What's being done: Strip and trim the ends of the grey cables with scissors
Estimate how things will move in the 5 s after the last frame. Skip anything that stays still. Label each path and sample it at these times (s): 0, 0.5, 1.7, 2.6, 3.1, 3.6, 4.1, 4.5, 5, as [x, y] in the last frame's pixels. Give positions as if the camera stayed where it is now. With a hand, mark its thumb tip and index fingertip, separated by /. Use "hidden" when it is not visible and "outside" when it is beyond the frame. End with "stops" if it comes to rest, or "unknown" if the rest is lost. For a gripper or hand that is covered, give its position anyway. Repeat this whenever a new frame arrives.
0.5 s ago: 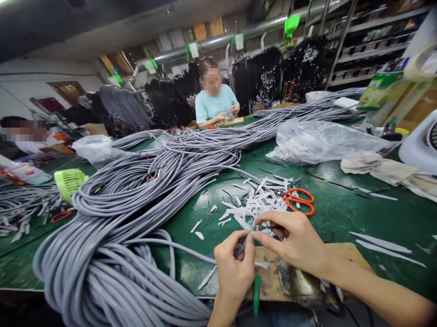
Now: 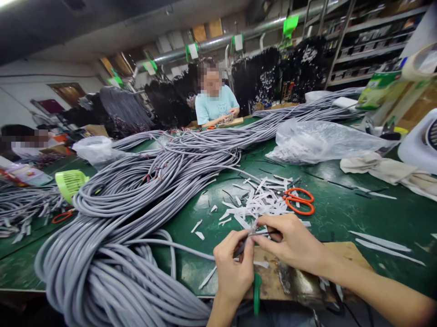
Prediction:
grey cable: [195, 253] [196, 253] [200, 246] [195, 249] [195, 245] [196, 244] [201, 248] stops
thin black sleeve tube: [264, 233] [263, 235] [269, 228] [258, 241] [263, 246] [269, 228] [274, 232] hidden hidden
left hand: [250, 239]/[254, 237] [251, 237]/[254, 238] [255, 227]/[262, 239] [246, 221]/[248, 237] [243, 239]/[246, 236] [244, 236]/[248, 244] [260, 239]/[264, 237] [259, 246]/[268, 241] [258, 248]/[268, 240]
right hand: [256, 236]/[256, 234] [260, 235]/[258, 239] [262, 228]/[249, 220] [254, 244]/[249, 250] [263, 242]/[261, 247] [260, 225]/[259, 230] [265, 229]/[268, 236] [264, 225]/[273, 236] [258, 223]/[275, 237]

